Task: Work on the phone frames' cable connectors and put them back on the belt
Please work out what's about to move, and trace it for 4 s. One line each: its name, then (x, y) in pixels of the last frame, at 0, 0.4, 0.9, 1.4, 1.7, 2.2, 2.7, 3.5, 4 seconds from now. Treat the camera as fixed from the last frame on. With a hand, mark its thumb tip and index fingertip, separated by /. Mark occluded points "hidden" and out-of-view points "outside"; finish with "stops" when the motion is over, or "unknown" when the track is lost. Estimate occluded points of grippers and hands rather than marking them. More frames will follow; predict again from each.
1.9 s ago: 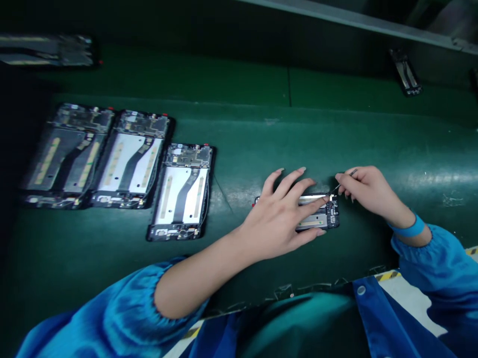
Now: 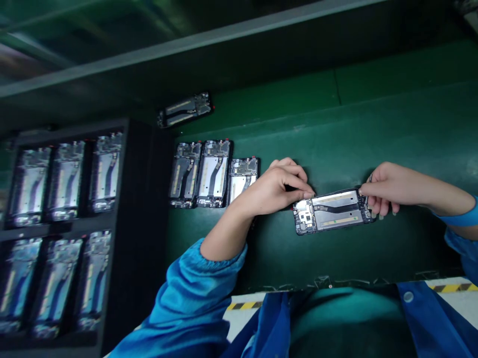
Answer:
phone frame with black flex cable: (334, 211) (335, 211) (334, 211) (338, 215) (340, 217) (340, 219) (338, 219) (350, 218) (377, 216)
left hand: (237, 197)/(239, 198) (238, 196)/(240, 199) (238, 196)/(240, 200) (256, 188)/(261, 195) (267, 184)/(269, 192) (267, 186)/(271, 193) (269, 186)/(273, 193) (272, 186)/(276, 188) (281, 179)/(287, 179)
right hand: (280, 198)/(291, 211) (282, 197)/(291, 211) (280, 198)/(291, 211) (280, 197)/(290, 210) (281, 197)/(290, 210) (281, 198)/(290, 210) (283, 197)/(290, 210) (298, 167)/(286, 175) (289, 177)/(299, 191)

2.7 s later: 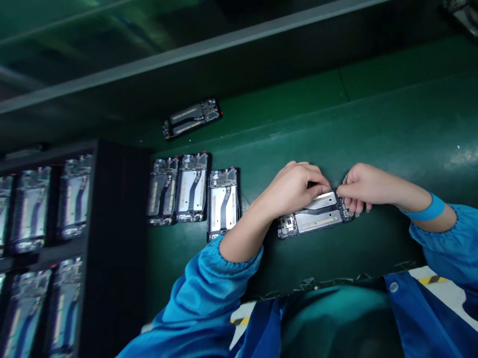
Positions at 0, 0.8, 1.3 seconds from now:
phone frame with black flex cable: (315, 215) (324, 212) (342, 209)
left hand: (249, 189)/(255, 195) (251, 189)/(256, 189) (255, 182)/(261, 181)
right hand: (264, 197)/(271, 210) (273, 168)/(263, 176) (264, 178)/(274, 191)

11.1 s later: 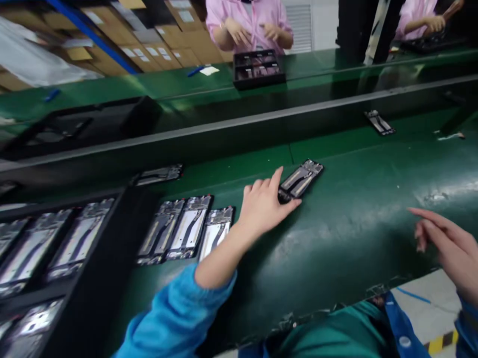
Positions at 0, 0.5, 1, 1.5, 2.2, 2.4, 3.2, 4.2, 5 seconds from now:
phone frame with black flex cable: (300, 180) (311, 223) (303, 212) (282, 234) (259, 221) (258, 220) (273, 224) (277, 231) (279, 234)
left hand: (223, 199)/(207, 171) (239, 238)/(247, 210) (249, 231)/(242, 213) (229, 247)/(226, 222) (214, 247)/(209, 228) (212, 247)/(209, 229) (222, 241)/(220, 223) (241, 233)/(239, 241) (239, 232)/(240, 239)
right hand: (346, 225)/(329, 215) (248, 193)/(247, 204) (262, 189)/(262, 201) (262, 204)/(262, 214) (215, 243)/(220, 242) (215, 240)/(219, 242) (258, 208)/(265, 209) (249, 236)/(259, 247) (250, 232)/(257, 243)

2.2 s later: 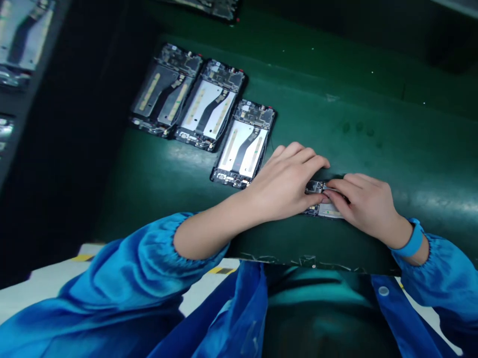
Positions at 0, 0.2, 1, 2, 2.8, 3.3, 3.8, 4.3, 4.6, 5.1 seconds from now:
phone frame with black flex cable: (325, 200) (325, 198) (342, 212) (333, 218) (331, 221) (330, 221) (339, 219) (335, 220) stops
thin dark pick tool: hidden hidden hidden hidden hidden hidden hidden (424, 218) (409, 216) (416, 209)
left hand: (250, 196)/(250, 173) (246, 194)/(249, 174) (264, 195)/(264, 174) (289, 198)/(277, 203) (285, 196)/(278, 202) (286, 191)/(281, 195) (279, 208)/(284, 195) (276, 227)/(290, 199) (275, 227)/(290, 199) (274, 224)/(286, 199)
right hand: (254, 193)/(254, 193) (253, 190)/(253, 192) (317, 182)/(321, 185) (289, 203)/(294, 219) (290, 200)/(294, 214) (289, 201)/(293, 215) (320, 213)/(304, 211) (312, 198)/(305, 207) (303, 195)/(296, 204) (309, 187)/(301, 202)

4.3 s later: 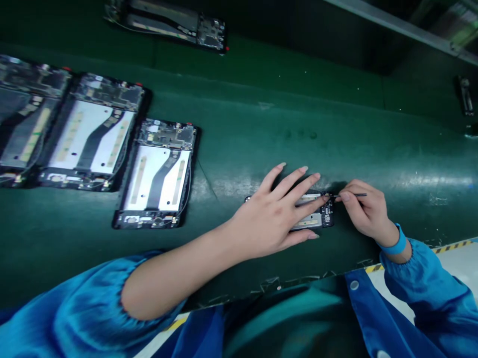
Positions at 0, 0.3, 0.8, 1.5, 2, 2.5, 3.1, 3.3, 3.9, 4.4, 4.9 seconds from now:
phone frame with black flex cable: (291, 212) (289, 213) (292, 213) (291, 212) (292, 213) (297, 212) (292, 208) (290, 209) (293, 211) (298, 214) (303, 219)
thin dark pick tool: (353, 196) (343, 196) (347, 188) (344, 197) (347, 193) (345, 185) (326, 184) (322, 185) (325, 186) (334, 187) (345, 191)
left hand: (240, 234)/(250, 201) (239, 233)/(250, 201) (238, 231)/(246, 202) (239, 231)/(247, 202) (238, 228)/(245, 200) (239, 229)/(244, 205) (192, 194)/(197, 200) (196, 194)/(200, 201) (206, 196)/(208, 204) (230, 188)/(237, 197) (233, 198)/(232, 193)
right hand: (267, 196)/(264, 206) (259, 195)/(257, 204) (263, 186)/(260, 202) (258, 197)/(254, 202) (262, 192)/(257, 203) (249, 196)/(260, 213) (249, 201)/(257, 221) (245, 203)/(257, 220) (246, 202)/(257, 220) (248, 201)/(255, 218) (249, 197)/(254, 213)

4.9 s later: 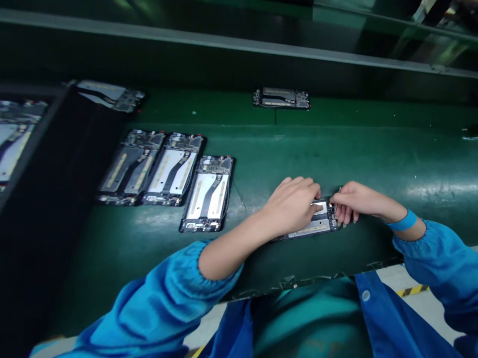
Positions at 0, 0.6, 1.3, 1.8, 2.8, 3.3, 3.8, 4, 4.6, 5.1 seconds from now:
phone frame with black flex cable: (305, 220) (322, 214) (326, 224) (341, 220) (394, 133) (377, 124) stops
phone frame with black flex cable: (282, 98) (282, 98) (282, 98) (282, 98) (335, 125) (310, 162) (318, 217) (300, 220) (293, 215) (289, 213)
left hand: (240, 206)/(240, 201) (257, 197)/(262, 197) (250, 194)/(259, 190) (253, 187)/(259, 184) (220, 108)/(217, 97) (224, 155)/(208, 119) (239, 217)/(249, 186) (233, 218)/(236, 188) (251, 204)/(247, 207) (251, 205)/(246, 210)
right hand: (254, 204)/(260, 218) (263, 196)/(262, 206) (257, 190)/(261, 200) (260, 190)/(260, 194) (287, 130)/(286, 135) (271, 135)/(269, 147) (266, 163)/(257, 169) (260, 213)/(269, 217) (256, 219)/(272, 234) (255, 210)/(265, 225)

